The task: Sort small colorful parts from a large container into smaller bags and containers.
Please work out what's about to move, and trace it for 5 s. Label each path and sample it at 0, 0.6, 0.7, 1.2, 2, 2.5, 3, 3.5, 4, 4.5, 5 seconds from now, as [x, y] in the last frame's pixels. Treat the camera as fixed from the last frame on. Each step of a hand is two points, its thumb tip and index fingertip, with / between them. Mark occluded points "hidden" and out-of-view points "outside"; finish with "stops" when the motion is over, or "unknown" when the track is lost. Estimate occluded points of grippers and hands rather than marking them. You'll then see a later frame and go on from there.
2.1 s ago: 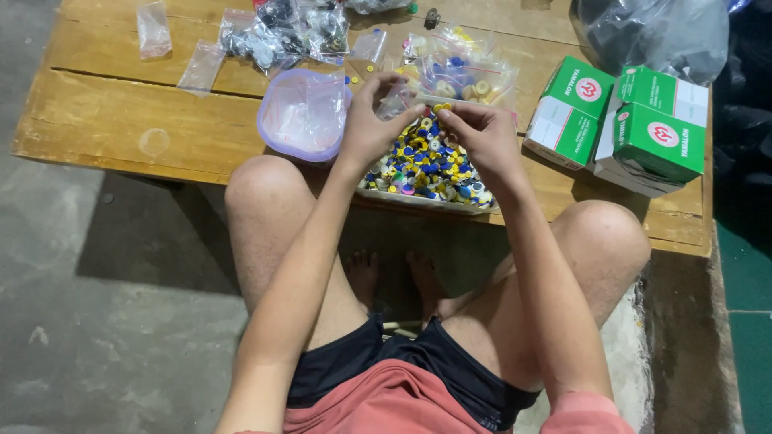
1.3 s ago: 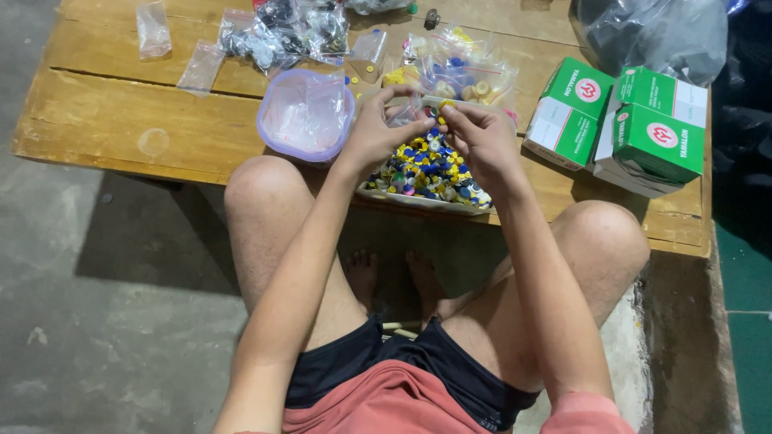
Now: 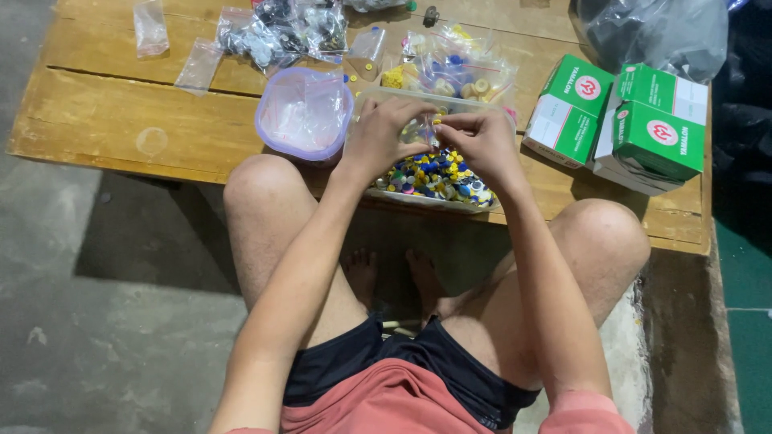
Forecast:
small clear zip bag of yellow buttons: [416, 129] [420, 126] [422, 125] [422, 125] [423, 123] [398, 106] [392, 106] [386, 106] [382, 104] [386, 103] [416, 122]
left hand: [431, 151]/[440, 109] [447, 149]/[440, 108] [451, 147]/[443, 105] [452, 146]/[446, 106] [451, 145]/[445, 102] [387, 70]/[421, 80] [379, 68]/[415, 77] [372, 69]/[409, 80] [365, 68]/[404, 78] [372, 67]/[406, 80] [446, 146]/[438, 103]
right hand: [438, 128]/[432, 117] [437, 125]/[440, 110] [446, 114]/[447, 104] [442, 113]/[441, 98] [446, 111]/[446, 99] [442, 157]/[440, 150] [433, 145]/[428, 139] [417, 151]/[416, 149] [398, 146]/[403, 152] [408, 150]/[407, 156] [450, 112]/[451, 104]

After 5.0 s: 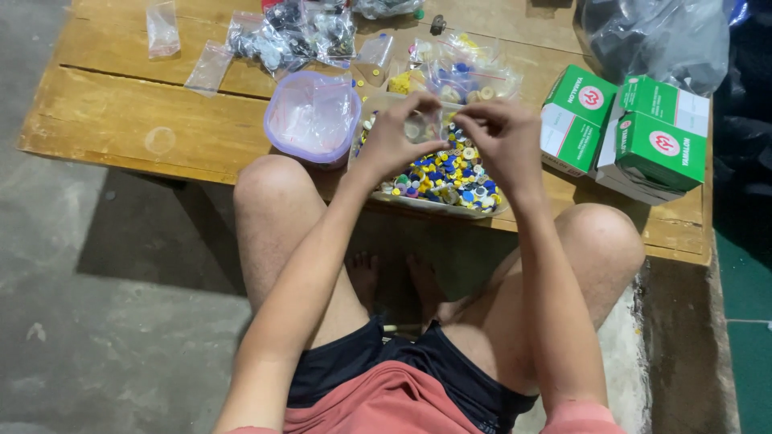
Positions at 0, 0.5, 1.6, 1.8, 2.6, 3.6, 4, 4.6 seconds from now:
small clear zip bag of yellow buttons: [421, 125] [427, 126] [407, 120] [409, 115] [410, 123] [458, 45] [443, 66] [419, 80]
left hand: [450, 150]/[443, 107] [455, 146]/[447, 104] [408, 86]/[417, 103] [411, 88]/[426, 107] [426, 103]/[425, 113] [461, 0]/[479, 32] [451, 32]/[462, 53] [420, 48]/[433, 68]
right hand: [455, 116]/[456, 109] [442, 120]/[443, 94] [456, 134]/[434, 122] [457, 134]/[437, 123] [435, 170]/[437, 168] [432, 159]/[430, 159] [435, 159]/[431, 153] [440, 136]/[437, 134]

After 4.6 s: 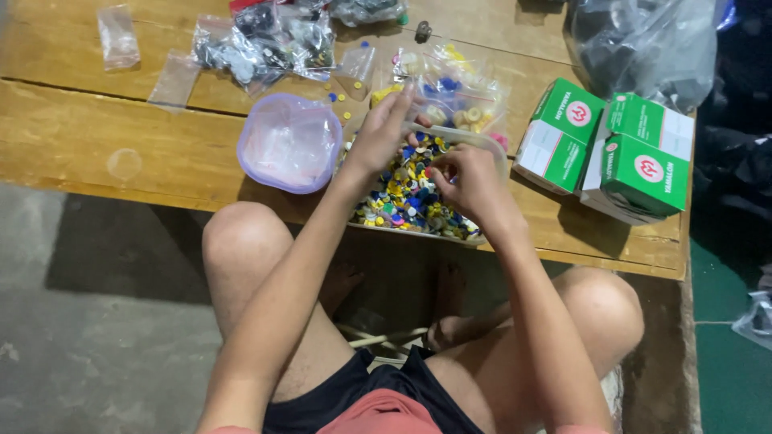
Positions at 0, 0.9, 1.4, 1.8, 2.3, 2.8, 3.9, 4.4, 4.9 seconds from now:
small clear zip bag of yellow buttons: [409, 118] [419, 121] [439, 144] [422, 118] [405, 114] [413, 115] [411, 116] [416, 119] [441, 146]
left hand: [411, 88]/[424, 103] [420, 94]/[437, 93] [466, 164]/[465, 109] [434, 105]/[437, 92] [401, 85]/[426, 92] [428, 103]/[431, 91] [416, 94]/[434, 95] [437, 110]/[436, 97] [465, 169]/[463, 121]
right hand: [432, 174]/[428, 169] [436, 146]/[433, 144] [465, 133]/[454, 122] [476, 135]/[469, 139] [423, 188]/[417, 170] [445, 189]/[444, 186] [414, 193]/[409, 184] [434, 164]/[436, 160] [465, 140]/[463, 130]

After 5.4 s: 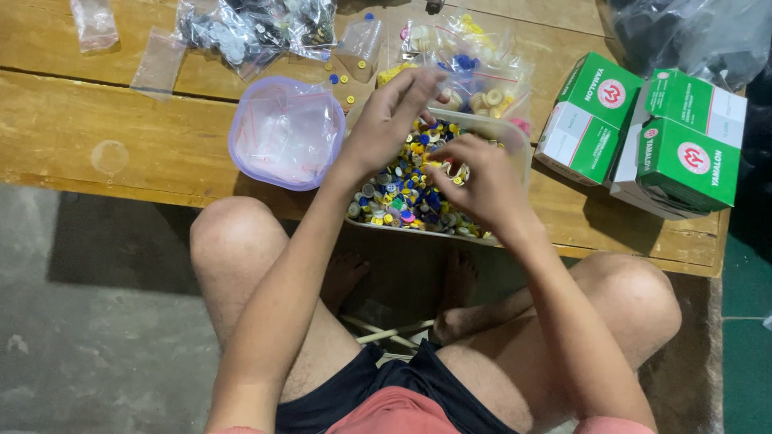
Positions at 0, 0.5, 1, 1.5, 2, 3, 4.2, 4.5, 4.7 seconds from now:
small clear zip bag of yellow buttons: [425, 96] [420, 97] [415, 99] [408, 95] [433, 125] [452, 123] [398, 120] stops
small yellow button: hidden hidden hidden [436, 159] [459, 126] hidden hidden hidden hidden
left hand: [429, 78]/[450, 79] [422, 75]/[446, 78] [414, 72]/[443, 76] [402, 63]/[435, 66] [461, 134]/[457, 97] [448, 141]/[455, 117] [406, 67]/[436, 74] [390, 58]/[442, 90] [393, 61]/[441, 92]
right hand: [425, 168]/[428, 163] [435, 167]/[440, 161] [442, 174]/[439, 168] [436, 161]/[439, 162] [455, 134]/[457, 125] [501, 106]/[494, 110] [448, 180]/[435, 159] [423, 176]/[413, 157] [419, 180]/[418, 173]

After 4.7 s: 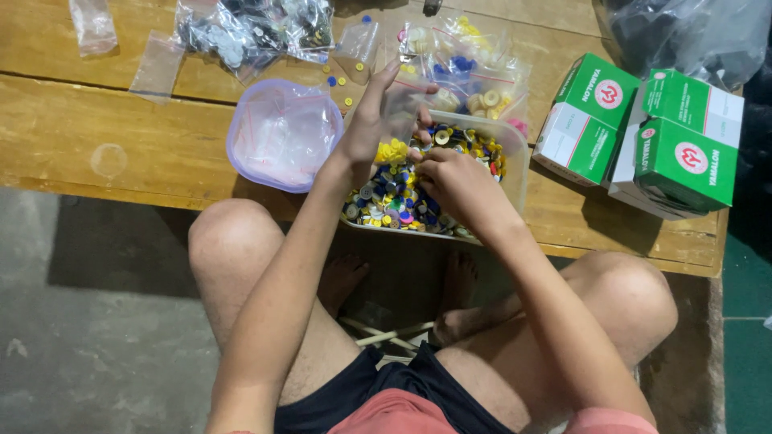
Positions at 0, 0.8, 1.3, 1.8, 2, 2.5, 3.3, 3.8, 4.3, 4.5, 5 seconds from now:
small clear zip bag of yellow buttons: [399, 124] [424, 120] [414, 118] [444, 139] [446, 138] [442, 141] [407, 101] [407, 103] [417, 116] [427, 130] [367, 113]
small yellow button: hidden [452, 136] [452, 131] [471, 115] [464, 119] [454, 124] hidden hidden hidden hidden hidden
left hand: [394, 64]/[441, 94] [437, 94]/[450, 101] [439, 133]/[447, 98] [453, 114]/[466, 124] [463, 118]/[480, 121] [453, 106]/[481, 125] [390, 68]/[443, 90] [396, 64]/[443, 94] [447, 103]/[448, 109] [456, 120]/[453, 129] [343, 43]/[406, 67]
right hand: [420, 182]/[419, 175] [453, 136]/[449, 128] [453, 125]/[446, 123] [476, 113]/[466, 114] [469, 115]/[460, 110] [457, 124]/[451, 112] [477, 136]/[463, 155] [424, 177]/[419, 164] [464, 113]/[457, 110] [447, 130]/[439, 125] [386, 179]/[379, 153]

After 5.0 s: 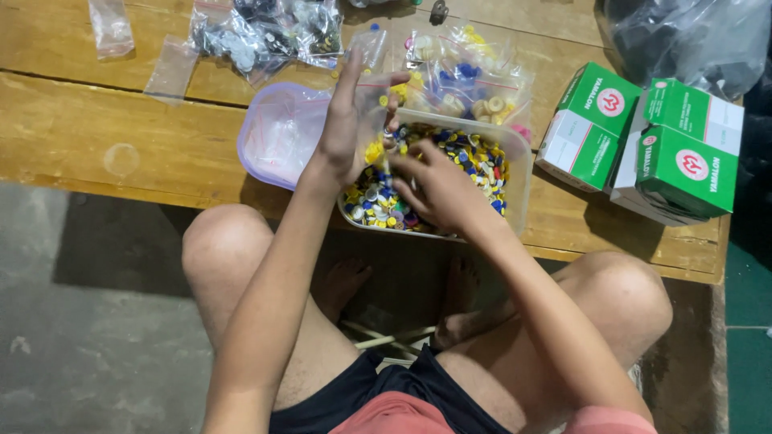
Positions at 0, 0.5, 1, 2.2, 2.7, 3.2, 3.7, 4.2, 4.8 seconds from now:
small clear zip bag of yellow buttons: [375, 121] [390, 117] [409, 131] [426, 140] [435, 142] [459, 129] [439, 152] [404, 113] [406, 118]
left hand: [355, 53]/[413, 76] [388, 67]/[415, 61] [418, 82]/[444, 95] [447, 166]/[450, 114] [457, 167]/[458, 120] [455, 156]/[455, 130] [448, 136]/[459, 148] [389, 59]/[436, 64] [416, 83]/[429, 74]
right hand: [392, 184]/[385, 159] [423, 195]/[429, 191] [409, 201]/[401, 188] [468, 133]/[470, 121] [457, 138]/[454, 141] [507, 105]/[495, 116] [473, 124]/[465, 135] [415, 189]/[418, 188] [411, 187]/[419, 191]

